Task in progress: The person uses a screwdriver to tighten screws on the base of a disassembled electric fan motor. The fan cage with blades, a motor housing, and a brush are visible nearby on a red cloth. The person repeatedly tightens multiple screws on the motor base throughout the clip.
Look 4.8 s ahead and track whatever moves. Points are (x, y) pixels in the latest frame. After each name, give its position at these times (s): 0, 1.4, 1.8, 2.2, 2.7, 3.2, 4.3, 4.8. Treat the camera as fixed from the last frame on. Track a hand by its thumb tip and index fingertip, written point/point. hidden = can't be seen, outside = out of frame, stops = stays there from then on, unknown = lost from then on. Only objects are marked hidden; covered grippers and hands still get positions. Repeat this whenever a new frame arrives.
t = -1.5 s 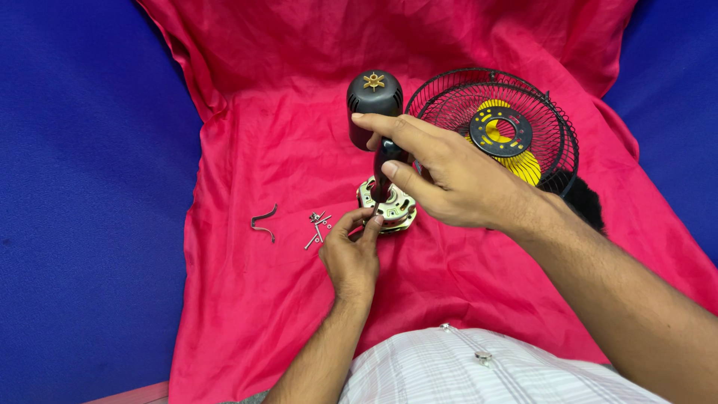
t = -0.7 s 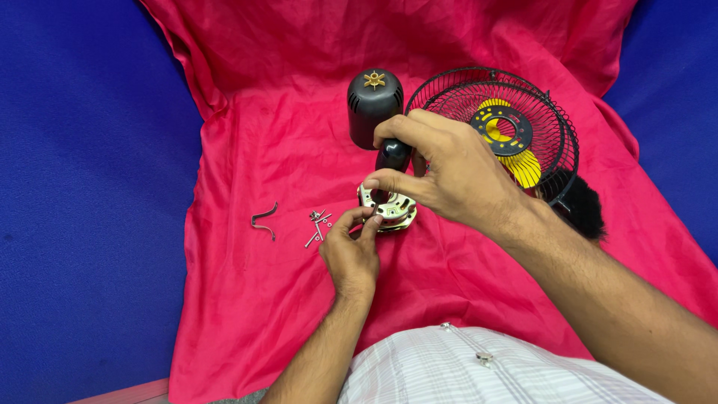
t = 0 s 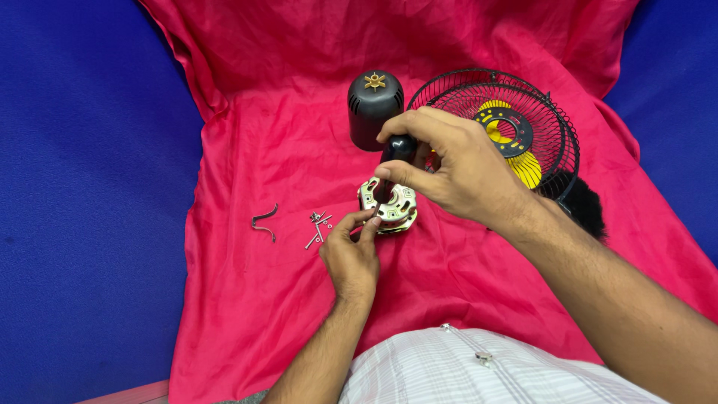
right hand: (380, 174)/(384, 137) (381, 180)/(369, 143) (383, 182)/(379, 136) (404, 172)/(378, 139) (394, 182)/(376, 150) (387, 186)/(399, 142) (390, 172)/(393, 125) (386, 162)/(389, 123)

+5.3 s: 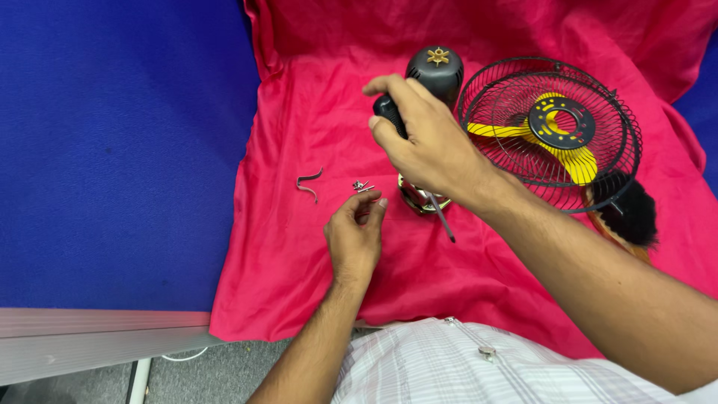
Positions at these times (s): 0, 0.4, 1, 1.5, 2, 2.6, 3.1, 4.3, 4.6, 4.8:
black-handled screwdriver: (417, 171) (417, 221) (376, 208) (375, 203) (379, 205) (387, 208) (418, 235) (454, 228) (447, 214) (448, 213)
long silver screw: (352, 205) (352, 205) (344, 205) (346, 203) (342, 202) (349, 197) (363, 186) (405, 182) (407, 176) hidden
left hand: (382, 200)/(376, 194) (347, 205)/(342, 201) (340, 208)/(336, 203) (342, 208)/(336, 209) (334, 206)/(332, 207) (338, 198)/(337, 201) (357, 191)/(361, 190) (398, 179)/(405, 184) (405, 180)/(411, 186) (408, 180)/(414, 185)
right hand: (378, 122)/(374, 94) (355, 188)/(358, 175) (352, 207)/(356, 193) (353, 204)/(357, 189) (358, 199)/(363, 194) (364, 202)/(370, 195) (365, 202)/(374, 199) (411, 184)/(409, 165) (417, 190)/(417, 173) (420, 188)/(423, 175)

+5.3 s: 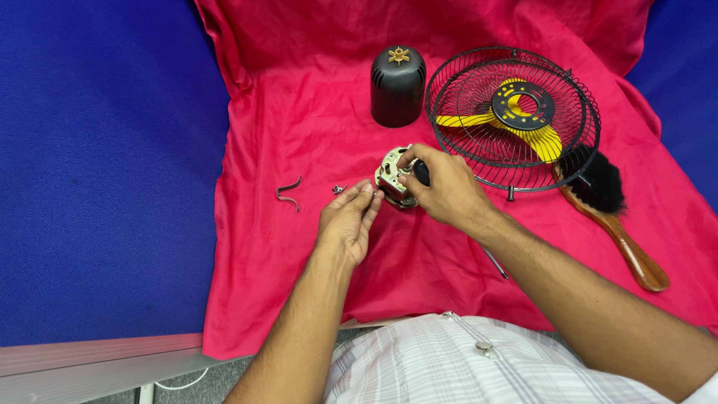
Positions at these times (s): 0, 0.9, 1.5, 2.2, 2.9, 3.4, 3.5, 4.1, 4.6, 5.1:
black-handled screwdriver: (455, 219) (452, 219) (448, 212) (453, 221) (467, 236) (441, 219) (441, 220) (471, 236) (477, 243) (476, 249)
metal fan motor: (401, 177) (399, 177) (402, 179) (406, 184) (414, 185) (412, 185) (414, 185) (428, 180) (420, 182) (416, 185)
left hand: (368, 187)/(369, 183) (361, 195)/(357, 188) (365, 191)/(359, 184) (379, 190)/(374, 186) (379, 194)/(377, 187) (380, 185)/(384, 183) (383, 184)/(387, 183) (404, 177)/(399, 178) (408, 178)/(398, 170) (405, 182)/(393, 171)
right hand: (401, 179)/(405, 166) (406, 179)/(410, 171) (396, 170)/(405, 164) (400, 180)/(412, 171) (421, 188)/(433, 182) (402, 197)/(410, 182) (402, 200)/(413, 185) (427, 191)/(440, 183) (430, 197)/(443, 193) (433, 201)/(445, 197)

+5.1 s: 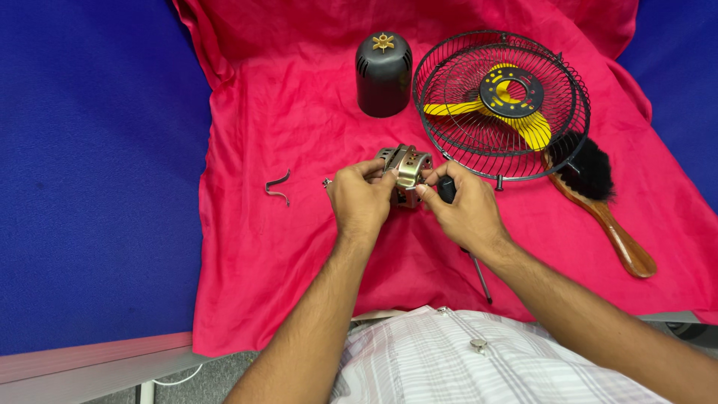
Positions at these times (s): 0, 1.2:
left hand: (392, 171)/(380, 161) (389, 191)/(386, 184)

